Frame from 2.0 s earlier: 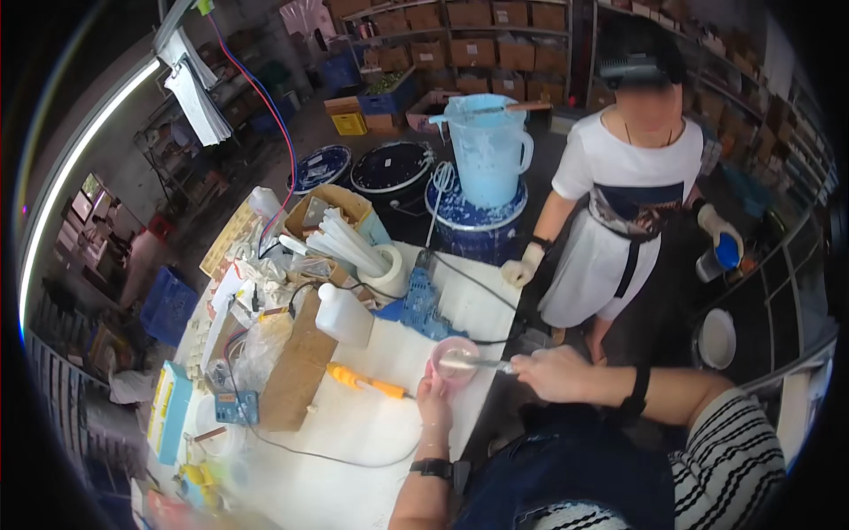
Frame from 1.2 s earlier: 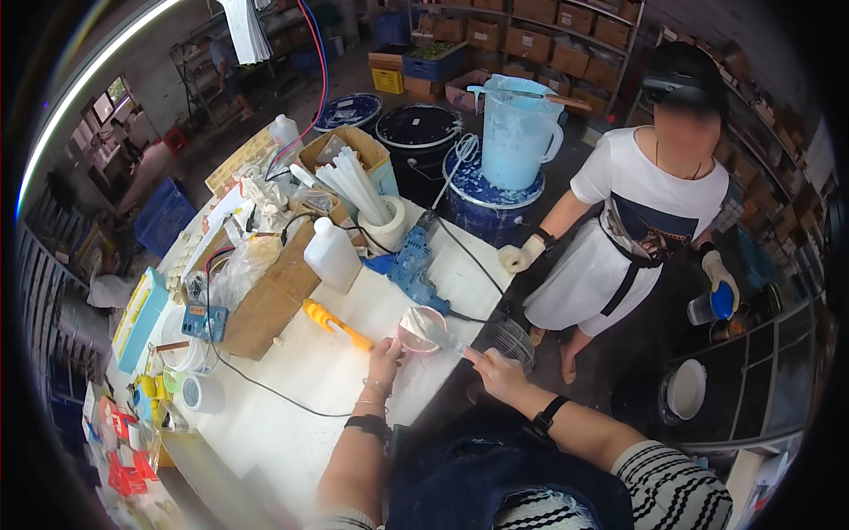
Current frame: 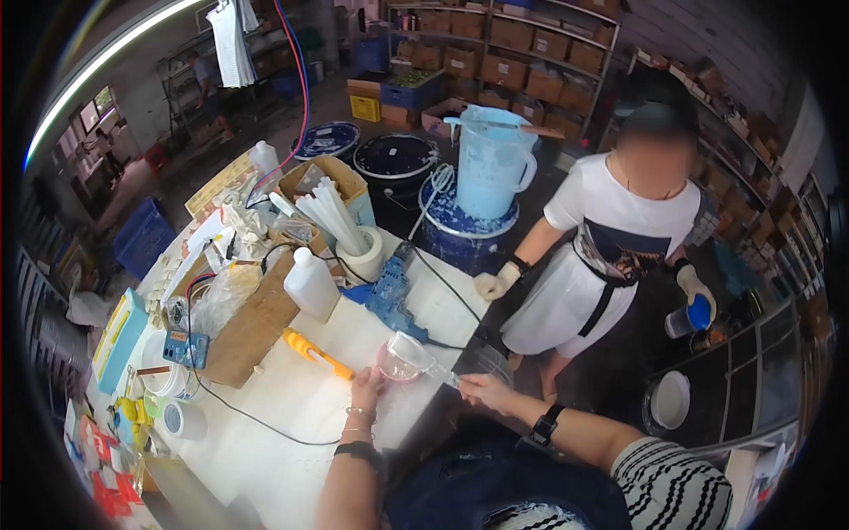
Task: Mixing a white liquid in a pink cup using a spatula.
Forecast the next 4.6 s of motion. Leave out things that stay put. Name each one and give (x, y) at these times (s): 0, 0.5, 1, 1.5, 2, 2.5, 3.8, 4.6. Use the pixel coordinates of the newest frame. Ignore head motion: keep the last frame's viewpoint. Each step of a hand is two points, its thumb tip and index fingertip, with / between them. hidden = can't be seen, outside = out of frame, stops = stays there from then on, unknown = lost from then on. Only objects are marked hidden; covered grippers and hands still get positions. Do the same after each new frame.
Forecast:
pink plastic cup: (399, 362) (400, 361) (402, 359) (402, 361) (402, 359) (400, 362) (403, 360) (415, 368)
metal spatula with wooden handle: (438, 371) (427, 369) (420, 365) (432, 372) (476, 382) (431, 369) (483, 364) (431, 362)
left hand: (376, 367)/(382, 374) (375, 368)/(382, 374) (378, 368)/(385, 373) (375, 368)/(382, 373) (376, 367)/(383, 373) (377, 366)/(384, 373) (377, 366)/(386, 373) (399, 382)/(389, 364)
right hand: (457, 387)/(455, 394) (451, 377)/(447, 372) (446, 383)/(439, 368) (461, 389)/(451, 372) (501, 392)/(491, 377) (452, 384)/(448, 390) (507, 378)/(514, 387) (455, 357)/(445, 346)

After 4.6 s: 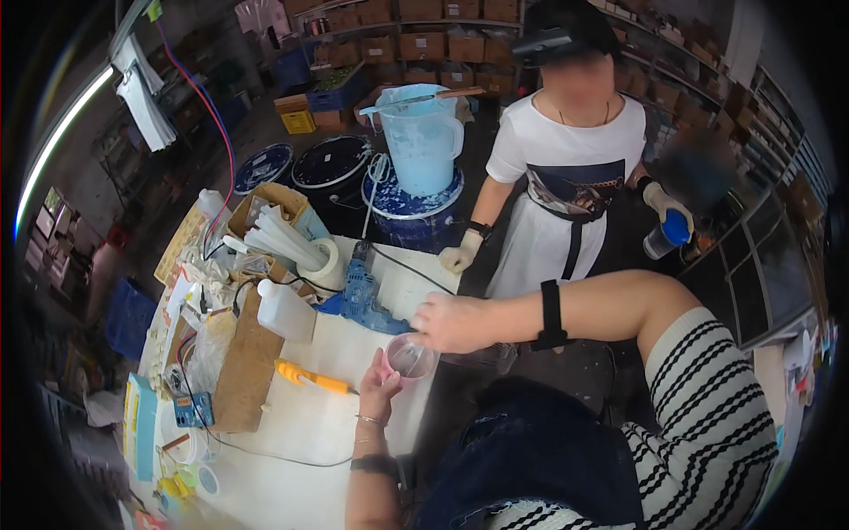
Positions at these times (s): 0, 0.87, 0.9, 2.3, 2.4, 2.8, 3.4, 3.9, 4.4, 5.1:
pink plastic cup: (409, 358) (391, 351) (393, 351) (413, 370) (410, 370) (416, 365) (410, 377) (428, 380) (434, 385) (421, 387)
metal spatula with wooden handle: (415, 350) (435, 356) (436, 358) (445, 364) (447, 374) (441, 377) (429, 381) (443, 382) (446, 386) (434, 377)
left hand: (397, 376)/(383, 361) (396, 374)/(376, 367) (397, 375)/(378, 366) (399, 385)/(386, 389) (399, 387)/(387, 390) (405, 386)/(397, 370) (400, 387)/(392, 389) (413, 390)/(404, 369) (423, 394)/(415, 374) (408, 398)/(400, 376)
right hand: (437, 338)/(425, 330) (450, 348)/(461, 359) (449, 352)/(458, 364) (461, 365)/(471, 368) (458, 376)/(467, 384) (446, 373)/(447, 390) (458, 382)/(461, 379) (469, 380)/(463, 370) (470, 383)/(461, 370) (459, 381)/(453, 369)

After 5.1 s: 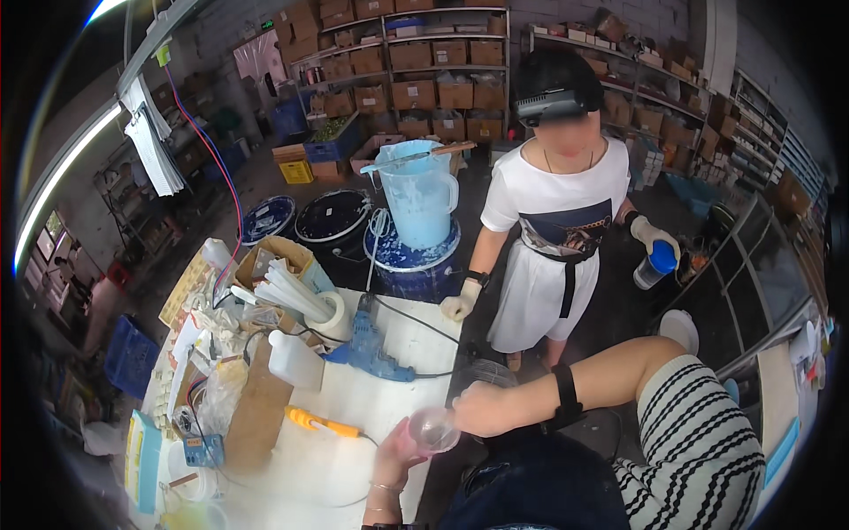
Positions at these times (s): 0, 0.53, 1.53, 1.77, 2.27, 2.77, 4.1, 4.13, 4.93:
pink plastic cup: (430, 432) (427, 436) (416, 421) (414, 417) (437, 435) (409, 417) (417, 414) (418, 410) (425, 419)
metal spatula with wooden handle: (442, 421) (439, 427) (456, 429) (436, 432) (427, 431) (446, 425) (462, 412) (463, 412) (426, 403)
left hand: (417, 442)/(408, 422) (415, 444)/(412, 425) (416, 437)/(403, 426) (415, 437)/(394, 415) (416, 432)/(408, 438) (400, 435)/(392, 423) (418, 423)/(410, 426) (418, 422)/(409, 427) (407, 426)/(401, 432)
right hand: (466, 424)/(459, 414) (468, 426)/(469, 416) (461, 425)/(470, 439) (445, 426)/(444, 441) (449, 415)/(447, 406) (451, 419)/(458, 436) (468, 401)/(473, 417) (467, 403)/(469, 422) (458, 399)/(457, 393)

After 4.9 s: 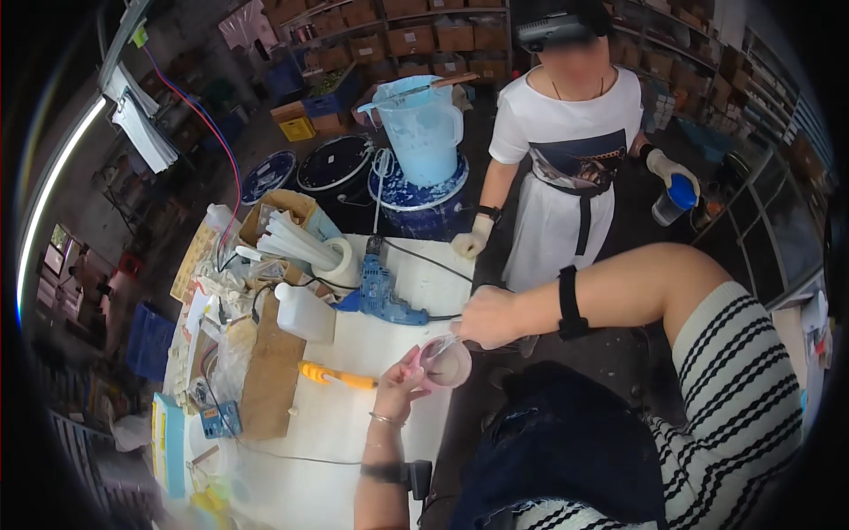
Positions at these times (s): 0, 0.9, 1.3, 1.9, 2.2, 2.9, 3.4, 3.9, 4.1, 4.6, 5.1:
pink plastic cup: (442, 363) (426, 359) (422, 359) (424, 355) (427, 352) (421, 363) stops
metal spatula with wooden handle: (442, 344) (470, 356) (458, 348) (456, 339) (463, 338) (482, 343) (463, 347) (465, 352) (492, 350) (446, 349) (446, 358)
left hand: (424, 371)/(418, 378) (408, 374)/(411, 379) (403, 375)/(404, 381) (405, 373)/(408, 378) (406, 372)/(408, 377) (399, 371)/(405, 377) (405, 364)/(410, 374) (399, 369)/(406, 373) stops
right hand: (475, 339)/(474, 333) (494, 354)/(496, 366) (507, 354)/(494, 341) (517, 347)/(499, 332) (508, 348)/(494, 334) (527, 349)/(508, 338) (488, 352)/(488, 360) (490, 354)/(494, 361) (520, 349)/(526, 356) (483, 356)/(464, 345) (490, 359)/(461, 350)

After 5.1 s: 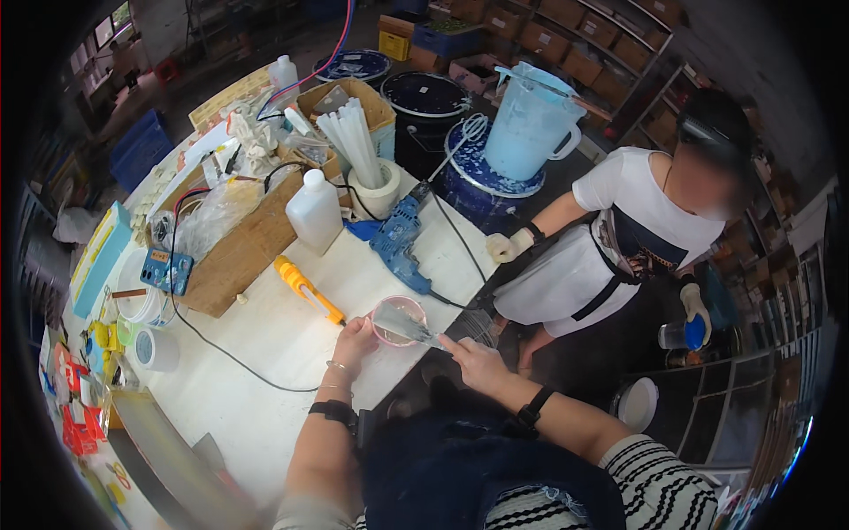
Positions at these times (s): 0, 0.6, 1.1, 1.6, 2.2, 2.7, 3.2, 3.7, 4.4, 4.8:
pink plastic cup: (398, 322) (396, 321) (387, 320) (382, 321) (378, 318) (378, 311) (374, 313) (377, 314) (389, 321) (391, 322)
metal spatula with wooden handle: (423, 335) (466, 348) (413, 339) (406, 335) (401, 330) (409, 331) (403, 331) (404, 332) (427, 341) (463, 350)
left hand: (370, 320)/(371, 328) (370, 318)/(370, 326) (361, 320)/(361, 324) (358, 319)/(361, 319) (355, 315)/(359, 314) (357, 321)/(356, 309) (351, 314)/(355, 306) (356, 319)/(359, 307) (361, 321)/(363, 324) (362, 321)/(365, 325)
right hand: (461, 361)/(443, 338) (505, 376)/(493, 350) (439, 358)/(434, 358) (431, 346)/(427, 353) (430, 344)/(427, 348) (427, 345)/(428, 347) (421, 350)/(424, 344) (424, 352)/(425, 336) (454, 356)/(453, 348) (492, 366)/(493, 360)

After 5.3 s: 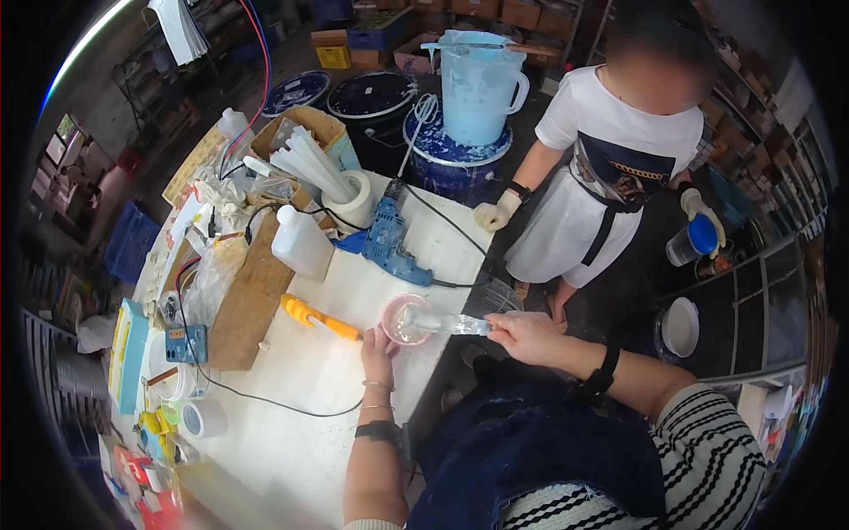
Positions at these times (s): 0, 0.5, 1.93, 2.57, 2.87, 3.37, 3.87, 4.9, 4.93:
pink plastic cup: (407, 321) (410, 321) (434, 320) (437, 312) (432, 310) (440, 334) (449, 323) (443, 328) (444, 332)
metal spatula with wooden handle: (460, 325) (460, 311) (468, 299) (478, 334) (470, 336) (450, 319) (483, 319) (458, 325) (459, 325)
left hand: (378, 330)/(385, 329) (381, 331)/(389, 330) (420, 337)/(410, 330) (435, 339)/(420, 314) (423, 336)/(409, 323) (421, 337)/(408, 337) (434, 338)/(416, 336) (431, 337)/(420, 338) (432, 341)/(420, 341)
right hand: (493, 333)/(489, 320) (495, 315)/(495, 312) (507, 307)/(504, 302) (488, 332)/(493, 356) (474, 330)/(471, 353) (479, 322)/(483, 309) (498, 325)/(513, 331) (486, 327)/(489, 319) (483, 326)/(485, 316)

